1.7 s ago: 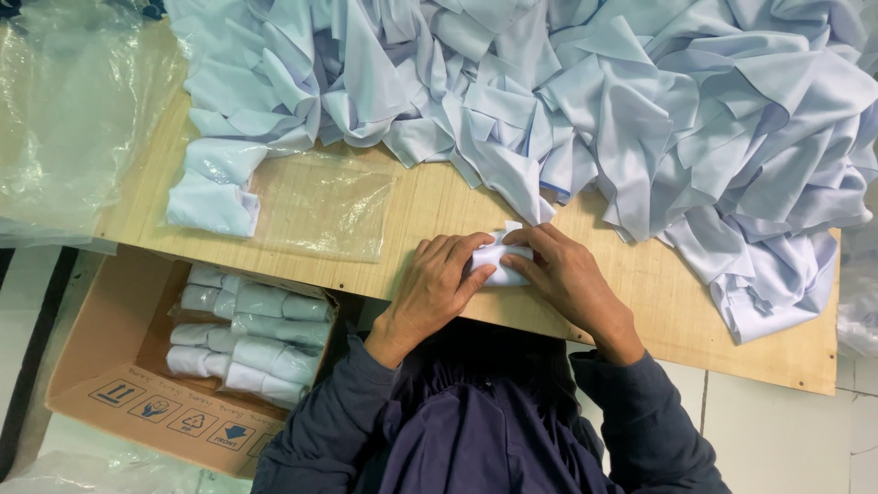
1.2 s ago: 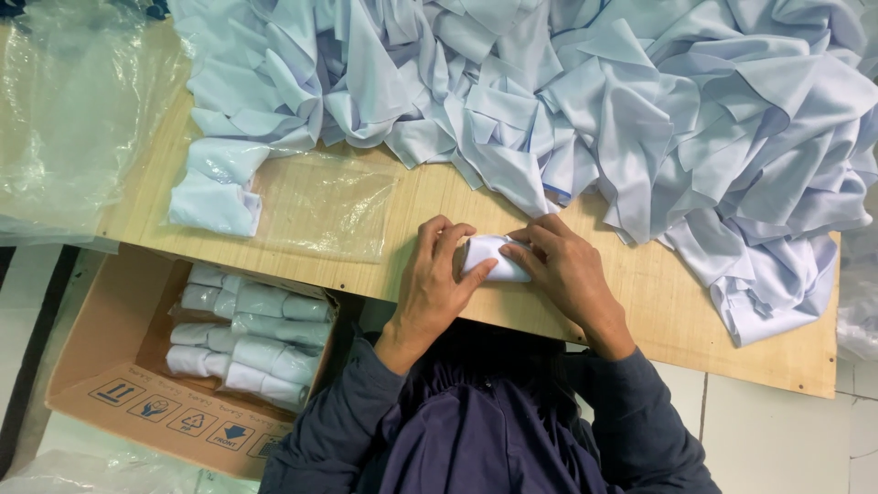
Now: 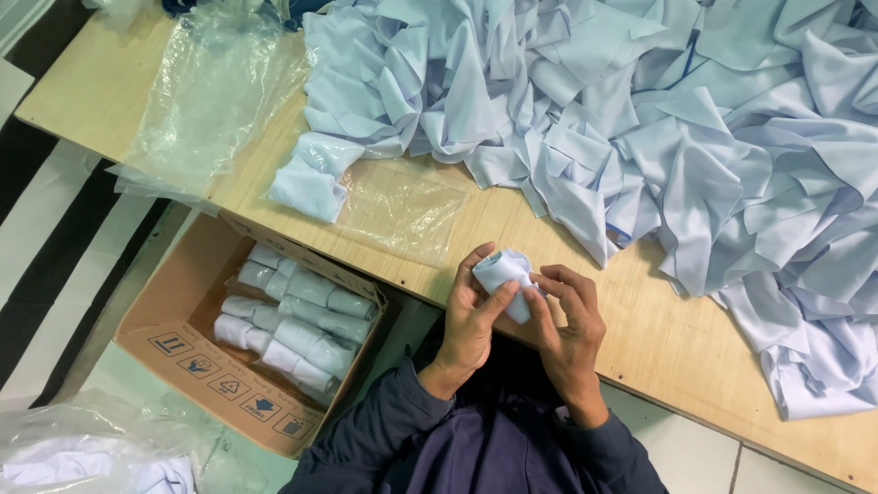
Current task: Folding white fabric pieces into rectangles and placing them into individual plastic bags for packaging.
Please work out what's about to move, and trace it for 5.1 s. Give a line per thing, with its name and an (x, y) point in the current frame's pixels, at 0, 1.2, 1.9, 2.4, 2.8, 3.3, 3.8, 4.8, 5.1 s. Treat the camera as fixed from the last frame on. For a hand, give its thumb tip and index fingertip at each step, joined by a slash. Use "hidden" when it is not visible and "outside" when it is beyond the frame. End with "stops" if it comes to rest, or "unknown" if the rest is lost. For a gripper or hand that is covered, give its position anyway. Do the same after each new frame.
rolled white fabric piece: (506, 283) (519, 271) (480, 243) (482, 238) (469, 227) (418, 202) (404, 172) stops
small clear plastic bag with fabric rolls: (370, 200) (400, 222) (409, 226) (411, 225) (412, 226) (405, 227) (410, 223) (375, 199) (375, 199)
left hand: (515, 284)/(489, 245) (472, 255)/(469, 250) (484, 260)/(484, 252) (480, 246)/(479, 211) (482, 250)/(482, 212) (484, 251)/(476, 203) (499, 262)/(478, 201) (595, 99)/(607, 77) (591, 92)/(590, 81)
right hand: (529, 289)/(538, 274) (530, 277)/(540, 263) (492, 249)/(501, 242) (485, 239)/(496, 224) (524, 231)/(526, 211) (503, 192)/(504, 165) (505, 224)/(510, 192) (663, 119)/(663, 103) (631, 104)/(656, 94)

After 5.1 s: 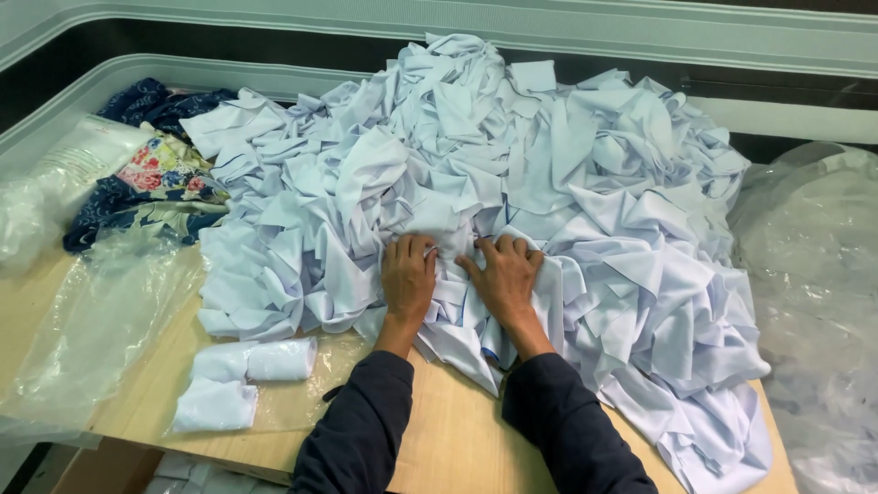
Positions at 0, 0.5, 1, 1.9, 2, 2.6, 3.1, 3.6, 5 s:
white fabric piece: (528, 254) (529, 234) (505, 250) (478, 250) (475, 253) (461, 272) (470, 261) (495, 247) (493, 358)
left hand: (435, 252)/(429, 245) (428, 259)/(443, 248) (460, 259)/(456, 252) (436, 250)/(425, 223) (414, 251)/(413, 226) (467, 251)/(463, 239) (365, 226)/(370, 226) (379, 234)/(383, 239) (384, 334)/(379, 330)
right hand: (463, 258)/(480, 246) (532, 213)/(546, 201) (554, 193)/(551, 207) (530, 222)/(524, 223) (531, 220)/(517, 212) (456, 272)/(462, 214) (565, 235)/(561, 202) (607, 234)/(609, 199) (607, 326)/(597, 306)

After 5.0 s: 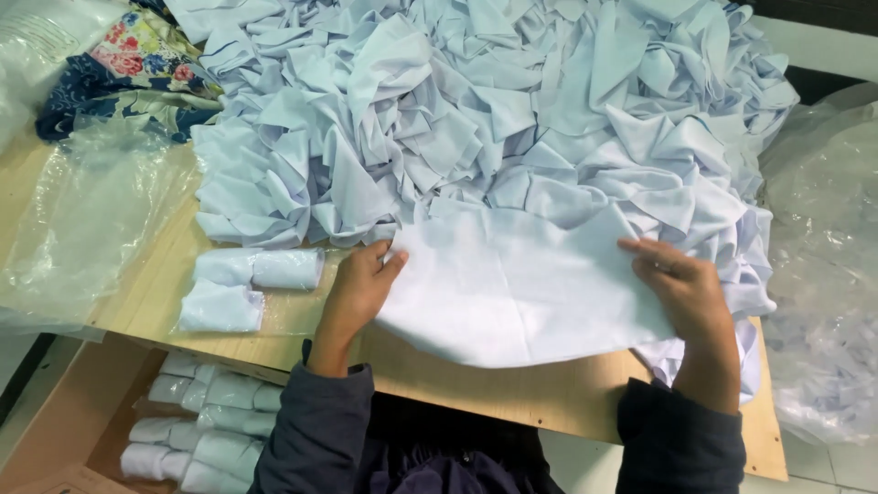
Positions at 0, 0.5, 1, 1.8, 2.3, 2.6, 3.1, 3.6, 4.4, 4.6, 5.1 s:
white fabric piece: (514, 288) (509, 346) (495, 342) (490, 339) (494, 335) (498, 353) (502, 351) (509, 353) (516, 355) (526, 362) (499, 356)
left hand: (401, 258)/(394, 254) (394, 300)/(388, 295) (406, 296)/(395, 292) (407, 285)/(395, 288) (408, 270)/(402, 264) (398, 280)/(401, 277) (390, 274)/(402, 275) (493, 325)/(504, 309) (511, 351)/(512, 325) (523, 360)/(524, 332) (523, 348)/(522, 341)
right hand: (638, 264)/(631, 243) (646, 362)/(647, 336) (553, 287)/(554, 278) (560, 280)/(561, 276) (569, 288)/(569, 282) (574, 320)/(564, 315) (550, 326)/(540, 308) (580, 332)/(578, 309) (623, 370)/(632, 359) (638, 372)/(637, 336) (527, 341)/(521, 305)

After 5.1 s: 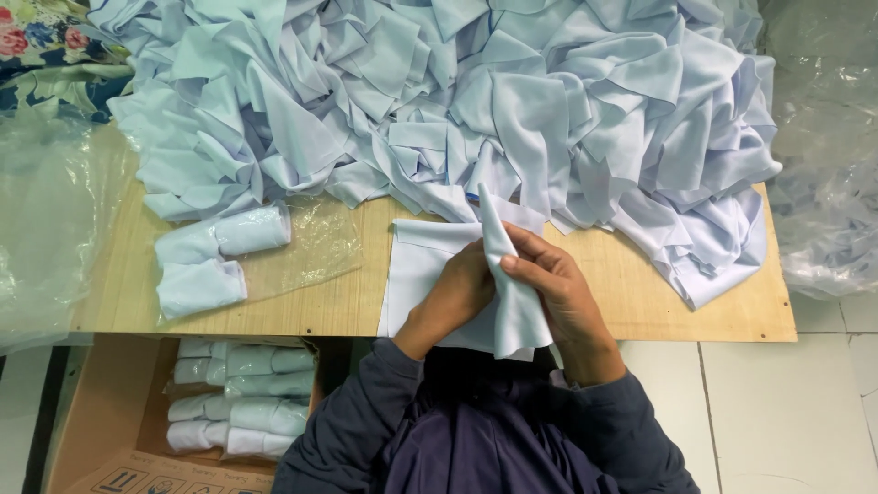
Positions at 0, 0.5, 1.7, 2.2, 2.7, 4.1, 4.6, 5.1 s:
white fabric piece: (483, 281) (461, 279) (452, 285) (451, 286) (453, 305) (481, 259) (492, 278) (494, 276)
left hand: (508, 268)/(508, 261) (427, 191)/(481, 203) (403, 225)/(397, 216) (410, 236)/(395, 228) (455, 268)/(453, 252) (447, 318)/(453, 304) (449, 328)/(453, 317) (442, 299)/(447, 279)
right hand: (505, 261)/(496, 224) (465, 262)/(458, 231) (511, 231)/(505, 214) (508, 241)/(506, 222) (457, 266)/(440, 235) (542, 299)/(530, 289) (551, 320)/(548, 315) (549, 293)/(565, 265)

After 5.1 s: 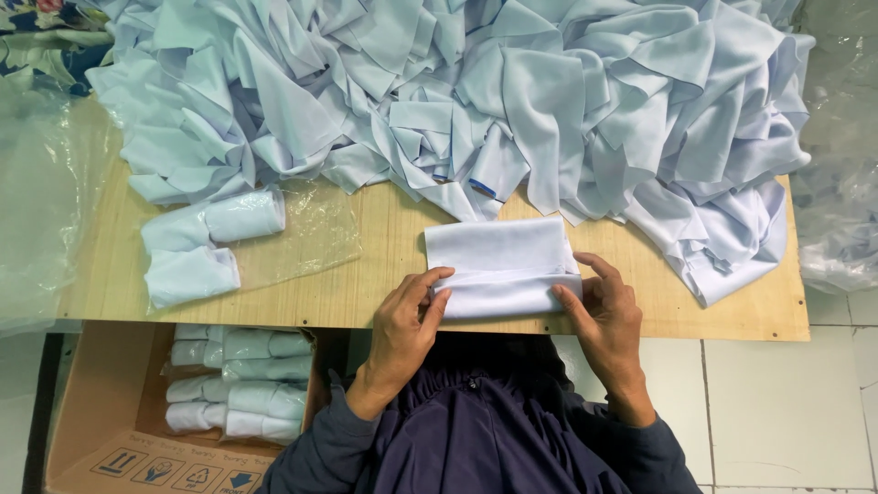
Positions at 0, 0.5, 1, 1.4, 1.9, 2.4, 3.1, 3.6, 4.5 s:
white fabric piece: (501, 269) (500, 269) (501, 274) (499, 268) (500, 263) (498, 264) (499, 294) (501, 290) (508, 297)
left hand: (446, 293)/(451, 272) (442, 304)/(460, 287) (448, 324)/(456, 291) (454, 307)/(455, 297) (449, 261)/(447, 258) (439, 268)/(448, 246) (467, 342)/(471, 280) (487, 368)/(490, 309) (485, 351)/(494, 335)
right hand: (557, 288)/(576, 258) (556, 294)/(555, 283) (555, 317)/(555, 286) (558, 297)/(556, 287) (557, 237)/(558, 240) (538, 241)/(553, 230) (528, 246)/(521, 218) (522, 259)/(516, 233) (496, 371)/(506, 330)

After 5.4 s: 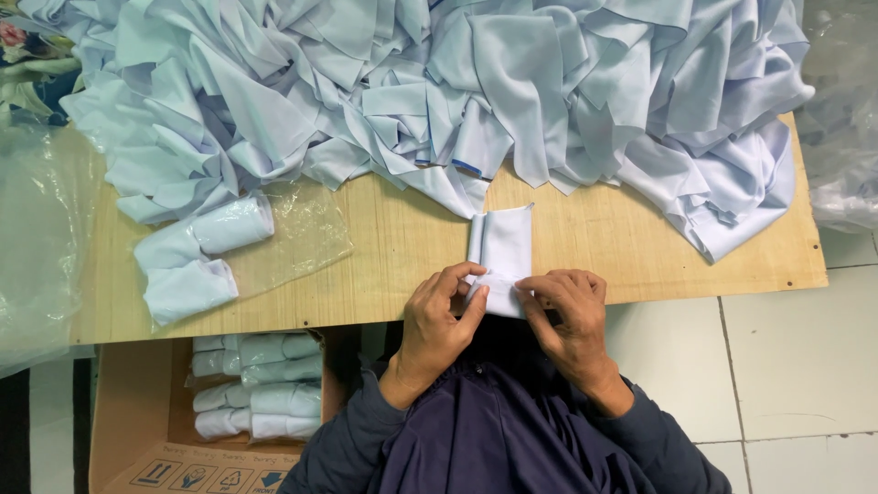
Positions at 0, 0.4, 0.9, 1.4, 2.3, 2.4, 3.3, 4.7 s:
white fabric piece: (499, 263) (500, 261) (499, 260) (498, 251) (503, 240) (505, 238) (466, 256) (421, 339)
left hand: (484, 289)/(482, 271) (477, 279)/(486, 271) (491, 308)/(487, 280) (478, 263)/(485, 253) (496, 254)/(484, 226) (497, 243)/(483, 225) (467, 262)/(444, 237) (428, 365)/(415, 297)
right hand: (519, 294)/(519, 283) (507, 309)/(517, 282) (516, 300)/(516, 281) (522, 264)/(517, 256) (523, 253)/(526, 231) (522, 242)/(525, 223) (488, 265)/(488, 251) (440, 349)/(423, 315)

